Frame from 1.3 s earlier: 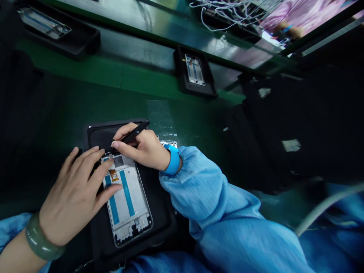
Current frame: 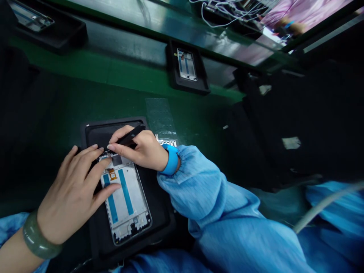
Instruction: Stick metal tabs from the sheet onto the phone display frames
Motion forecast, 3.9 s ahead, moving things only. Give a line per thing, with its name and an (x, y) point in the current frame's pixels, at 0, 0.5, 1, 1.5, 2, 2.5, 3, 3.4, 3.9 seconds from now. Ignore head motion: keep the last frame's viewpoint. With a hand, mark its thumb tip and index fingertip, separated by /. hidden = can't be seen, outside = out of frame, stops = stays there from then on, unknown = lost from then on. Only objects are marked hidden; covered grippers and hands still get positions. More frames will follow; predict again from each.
black tweezers: (128, 137) (136, 134) (127, 137) (120, 141) (129, 135) (127, 135) (125, 139) (123, 142) (121, 139)
left hand: (114, 184)/(110, 161) (115, 184)/(110, 157) (115, 184)/(110, 157) (115, 183)/(109, 156) (115, 191)/(111, 158) unknown
right hand: (110, 147)/(110, 144) (112, 143)/(113, 138) (111, 144)/(110, 138) (107, 147)/(102, 144) (110, 144)/(115, 140) (109, 146)/(113, 140) (109, 148)/(110, 143) (108, 149)/(108, 145) (104, 148)/(106, 144)

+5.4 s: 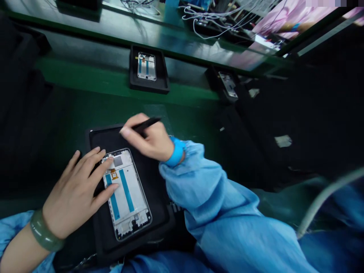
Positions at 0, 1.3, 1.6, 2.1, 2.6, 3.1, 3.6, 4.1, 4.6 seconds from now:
black tweezers: (140, 127) hidden (178, 91) (174, 267) (188, 147) (198, 137) (196, 138) (192, 137) (207, 137)
black foam tray: (148, 69) (144, 66) (165, 72) (135, 200) (132, 198) stops
phone display frame: (147, 67) (142, 61) (164, 66) (131, 180) (131, 185) (131, 185) (131, 185) (131, 185) (127, 189)
small metal tab: hidden hidden hidden hidden hidden hidden (173, 144) (173, 144) (184, 144)
left hand: (113, 184)/(113, 159) (101, 165)/(101, 145) (102, 164)/(101, 145) (94, 161)/(91, 134) (100, 188)/(110, 160) (158, 184)/(167, 164) (175, 178)/(177, 163) (174, 178)/(176, 163) (146, 163)/(137, 146)
right hand: (123, 131)/(120, 131) (161, 86)/(158, 84) (181, 93)/(176, 88) (166, 249)/(159, 236) (196, 133)/(177, 145) (187, 135)/(185, 137) (183, 134)/(183, 138) (181, 133)/(183, 135) (199, 132)/(192, 135)

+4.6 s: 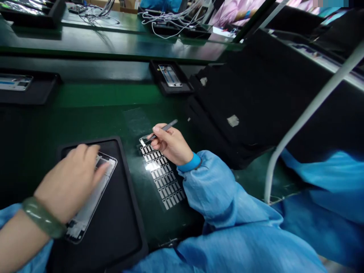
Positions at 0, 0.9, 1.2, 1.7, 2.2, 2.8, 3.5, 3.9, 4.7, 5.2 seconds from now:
black tweezers: (162, 130) (123, 149) (117, 154) (106, 133) (105, 136) (104, 137) (102, 133) (102, 138) stops
phone display frame: (90, 197) (109, 190) stops
small metal tab: (143, 141) (99, 169) (96, 173) (89, 154) (89, 156) (89, 155) hidden hidden hidden hidden
left hand: (111, 167)/(104, 152) (98, 172)/(98, 174) (97, 177)/(96, 180) (90, 177)/(88, 167) (90, 177)/(88, 167) (89, 177)/(93, 162) stops
right hand: (153, 128)/(152, 131) (110, 149)/(111, 147) (98, 167)/(102, 158) (88, 142)/(95, 141) (88, 147)/(93, 144) (88, 147)/(93, 145) (86, 141)/(89, 134) (89, 146)/(87, 141) (91, 146)/(89, 144) (90, 146)/(90, 144)

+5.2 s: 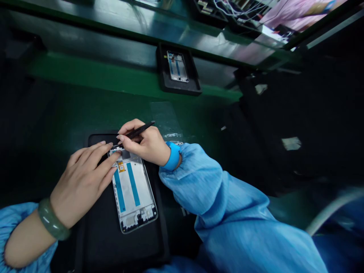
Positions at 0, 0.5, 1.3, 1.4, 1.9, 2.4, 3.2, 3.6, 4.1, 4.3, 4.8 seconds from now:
black tweezers: (136, 133) (135, 133) (127, 130) (127, 130) (133, 130) (131, 135) (135, 134) (158, 57) (165, 84) (168, 96) (176, 134)
black foam tray: (123, 203) (123, 203) (123, 203) (123, 203) (123, 203) (123, 203) (122, 203) (123, 98) (83, 56) stops
phone display frame: (132, 188) (132, 188) (132, 188) (132, 188) (132, 188) (132, 188) (131, 187) (130, 94) (82, 51) stops
black foam tray: (179, 70) (179, 70) (179, 70) (179, 70) (179, 70) (179, 70) (179, 70) (179, 70) (153, 53) (154, 57) (159, 98)
phone display frame: (177, 67) (177, 67) (177, 67) (177, 67) (177, 67) (177, 67) (177, 67) (177, 67) (151, 50) (152, 53) (154, 83)
left hand: (112, 168)/(119, 153) (112, 168)/(120, 152) (112, 168)/(119, 152) (111, 168)/(118, 151) (112, 169)/(118, 151) (113, 168)/(118, 151) (113, 169)/(118, 155) (89, 150)/(79, 126) (98, 152)/(92, 132) (99, 152)/(96, 134) (96, 148)/(92, 129)
right hand: (120, 138)/(120, 135) (120, 138)/(119, 135) (114, 137)/(113, 131) (114, 136)/(114, 130) (120, 135)/(118, 132) (120, 138)/(117, 137) (133, 136)/(131, 132) (164, 68)/(165, 72) (153, 85)/(155, 77) (165, 84)/(164, 80) (178, 128)/(173, 125)

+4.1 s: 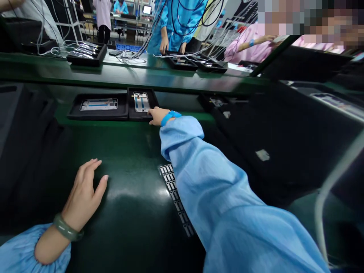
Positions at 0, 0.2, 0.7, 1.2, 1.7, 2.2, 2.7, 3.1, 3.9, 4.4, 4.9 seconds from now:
black tweezers: (154, 120) (157, 129) (167, 157) (201, 185) (180, 177) (192, 182) (209, 180) (213, 178) (219, 183) (243, 165) (200, 182)
black foam tray: (143, 103) (144, 104) (149, 133) (147, 220) stops
phone display frame: (141, 102) (142, 102) (145, 123) (132, 205) stops
clear sheet of metal tabs: (173, 191) (173, 191) (173, 191) (173, 191) (180, 201) (188, 202) (187, 206) (189, 203) (191, 202) (182, 213) (188, 211)
left hand: (106, 177)/(102, 161) (107, 177)/(104, 163) (104, 174)/(102, 159) (103, 173)/(96, 152) (171, 190)/(167, 171) (176, 185)/(175, 180) (182, 183)/(178, 180) (185, 182)/(180, 178) (188, 183)/(182, 176) (174, 188)/(180, 171) (181, 191)/(185, 179)
right hand: (147, 120)/(148, 114) (156, 118)/(155, 116) (166, 153)/(163, 150) (183, 192)/(176, 196) (177, 182)/(172, 170) (183, 182)/(180, 180) (188, 182)/(184, 180) (191, 178)/(187, 175) (200, 186)/(187, 172) (245, 156)/(216, 158) (197, 191)/(188, 185)

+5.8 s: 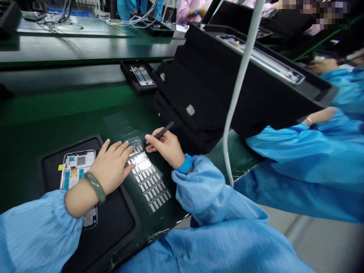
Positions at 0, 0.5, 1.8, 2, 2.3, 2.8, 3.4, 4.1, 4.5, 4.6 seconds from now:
black tweezers: (160, 134) (157, 133) (121, 140) (116, 133) (102, 134) (89, 147) (91, 147) (91, 148) (90, 143) (91, 144)
phone display frame: (78, 190) (78, 190) (78, 190) (72, 195) (82, 192) (95, 201) stops
small metal tab: hidden hidden (101, 162) (92, 158) (77, 146) (72, 168) (71, 165) (70, 166) hidden hidden
left hand: (132, 163)/(134, 148) (134, 163)/(135, 146) (108, 164)/(108, 166) (92, 181)/(92, 160) (80, 188)/(75, 163) (71, 189)/(73, 178) (74, 187)/(76, 177) (75, 186)/(82, 171) stops
right hand: (145, 136)/(151, 136) (142, 133)/(148, 135) (96, 150)/(111, 147) (94, 138)/(108, 140) (89, 135)/(95, 134) (68, 159)/(83, 152) (73, 158)/(85, 152) (73, 154)/(85, 151) (72, 152)/(83, 147) (73, 152)/(82, 148)

